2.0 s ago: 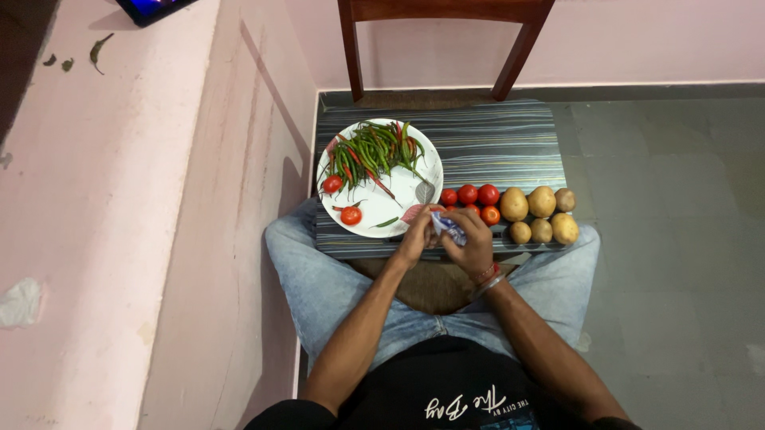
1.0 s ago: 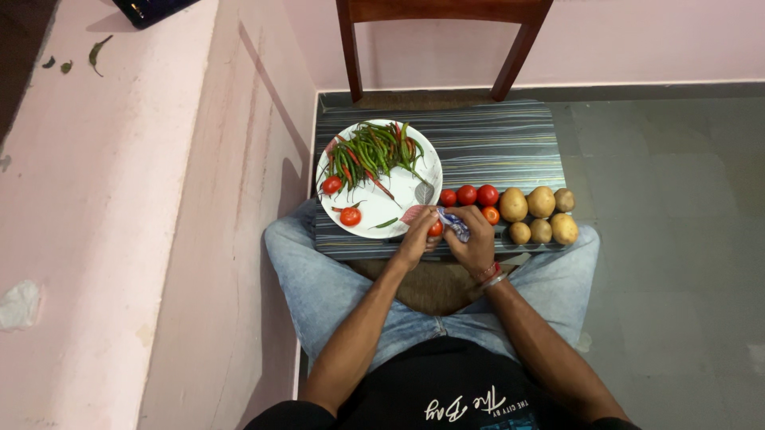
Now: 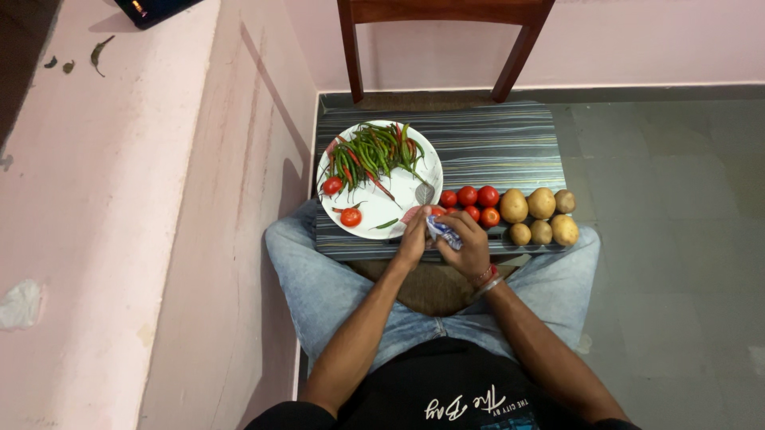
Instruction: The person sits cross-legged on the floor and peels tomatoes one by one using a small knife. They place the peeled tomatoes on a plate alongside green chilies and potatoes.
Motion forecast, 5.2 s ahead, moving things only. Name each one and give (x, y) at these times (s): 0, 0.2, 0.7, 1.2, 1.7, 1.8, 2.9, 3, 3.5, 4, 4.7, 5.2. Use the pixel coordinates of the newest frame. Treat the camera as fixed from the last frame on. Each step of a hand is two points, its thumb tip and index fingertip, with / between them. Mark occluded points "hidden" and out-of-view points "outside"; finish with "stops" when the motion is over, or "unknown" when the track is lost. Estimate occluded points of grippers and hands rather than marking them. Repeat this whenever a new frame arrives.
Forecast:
blue and white cloth: (443, 232) (453, 226) (457, 226) (455, 224) (450, 227) (447, 229) (453, 225) (456, 224) (502, 199) (561, 187) (572, 205) (566, 206)
small red tomato: hidden hidden (438, 224) (434, 218) (429, 211) (429, 210) (442, 209) (442, 208) (457, 220) (507, 231) (515, 237) (514, 237)
left hand: (425, 207)/(444, 212) (429, 210)/(442, 215) (431, 212)/(442, 223) (425, 209)/(444, 206) (430, 216)/(434, 204) (424, 215)/(429, 203) (437, 214)/(440, 202) (435, 213)/(438, 203) (460, 232)/(457, 212) (509, 242)/(505, 220) (517, 248)/(513, 227) (516, 251)/(511, 228)
right hand: (440, 236)/(440, 218) (449, 230)/(449, 212) (451, 229)/(452, 211) (450, 227)/(450, 210) (444, 231)/(445, 212) (441, 234)/(442, 214) (448, 228)/(450, 211) (451, 226)/(452, 210) (499, 198)/(504, 184) (557, 189)/(566, 175) (567, 204)/(575, 192) (562, 205)/(569, 192)

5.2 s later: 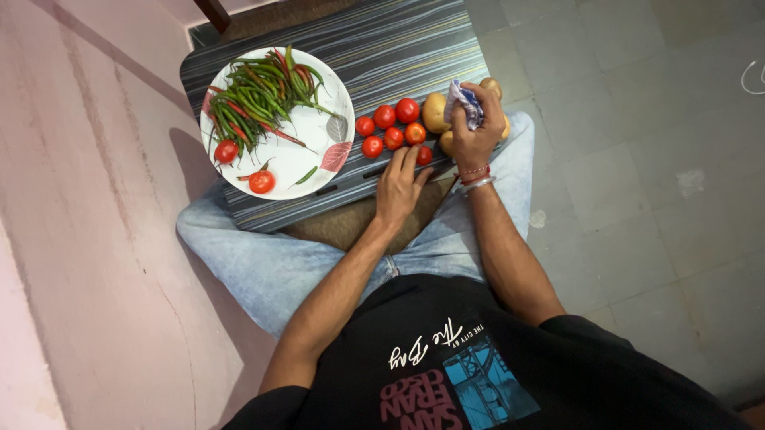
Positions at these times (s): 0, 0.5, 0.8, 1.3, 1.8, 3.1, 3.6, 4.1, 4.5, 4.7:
blue and white cloth: (465, 105) (460, 108) (450, 112) (440, 126) (439, 127) (381, 171) (371, 181) (366, 188) (378, 164) (383, 164)
orange-red tomato: (261, 182) (261, 182) (261, 182) (261, 182) (271, 181) (370, 166) (361, 163) (358, 161) (349, 154) (342, 143)
left hand: (430, 170)/(417, 146) (412, 160)/(399, 144) (269, 139)/(248, 131) (242, 155)/(209, 155) (276, 182)/(246, 176) (349, 166)/(368, 165) (337, 165)/(357, 159) (336, 165)/(353, 156) (325, 152)/(351, 148) (314, 138)/(348, 139)
right hand: (461, 105)/(465, 87) (457, 108)/(461, 90) (444, 114)/(446, 98) (434, 125)/(434, 109) (433, 126)/(433, 111) (375, 174)/(369, 155) (367, 186)/(361, 168) (363, 194)/(354, 175) (377, 169)/(371, 150) (379, 166)/(376, 147)

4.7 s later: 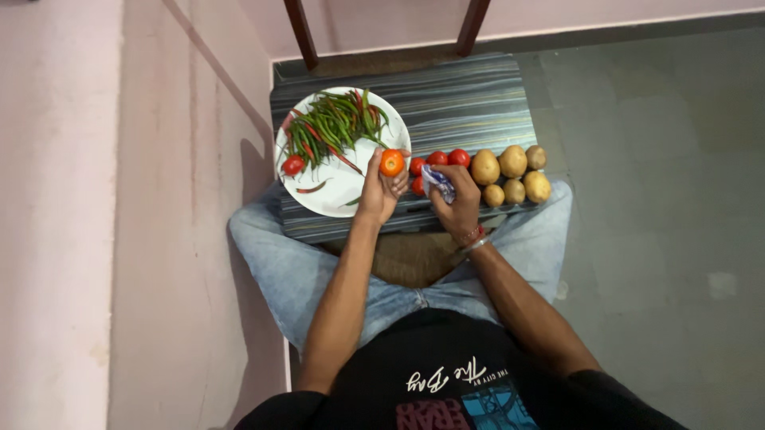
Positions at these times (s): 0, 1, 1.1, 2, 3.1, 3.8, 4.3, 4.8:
blue and white cloth: (438, 183) (441, 186) (434, 191) (423, 204) (427, 199) (420, 204) (432, 191) (430, 191)
orange-red tomato: (392, 162) (417, 183) stops
left hand: (377, 150)/(407, 156) (410, 171)/(421, 176) (404, 170)/(421, 176) (397, 168)/(414, 178) (399, 168)/(416, 176) (399, 169)/(417, 188) (393, 165)/(421, 168) (406, 170)/(420, 182)
right hand: (433, 184)/(436, 166) (433, 189)/(435, 172) (427, 197)/(429, 178) (421, 208)/(420, 190) (423, 202)/(423, 184) (415, 210)/(416, 191) (427, 199)/(428, 179) (428, 196)/(428, 179)

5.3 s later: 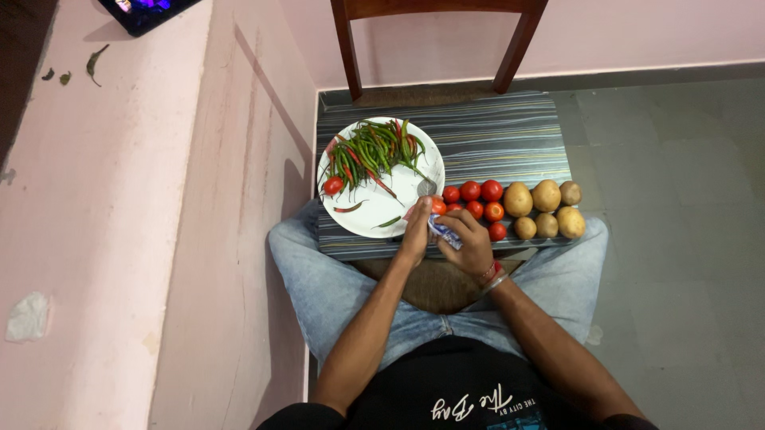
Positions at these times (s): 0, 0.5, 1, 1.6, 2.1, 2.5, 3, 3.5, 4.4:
blue and white cloth: (445, 231) (462, 215) (459, 218) (446, 229) (464, 216) (456, 221) (444, 226) (468, 215) (460, 218)
left hand: (424, 199)/(440, 199) (430, 200)/(446, 206) (429, 201)/(442, 210) (427, 198)/(438, 213) (440, 205)/(448, 205) (435, 201)/(444, 204) (421, 197)/(439, 209) (442, 205)/(450, 205) (434, 202)/(446, 207)
right hand: (440, 237)/(440, 218) (456, 220)/(459, 205) (455, 224)/(456, 207) (441, 233)/(444, 216) (457, 218)/(461, 202) (451, 225)/(454, 208) (441, 232)/(442, 214) (460, 217)/(463, 201) (455, 223)/(457, 206)

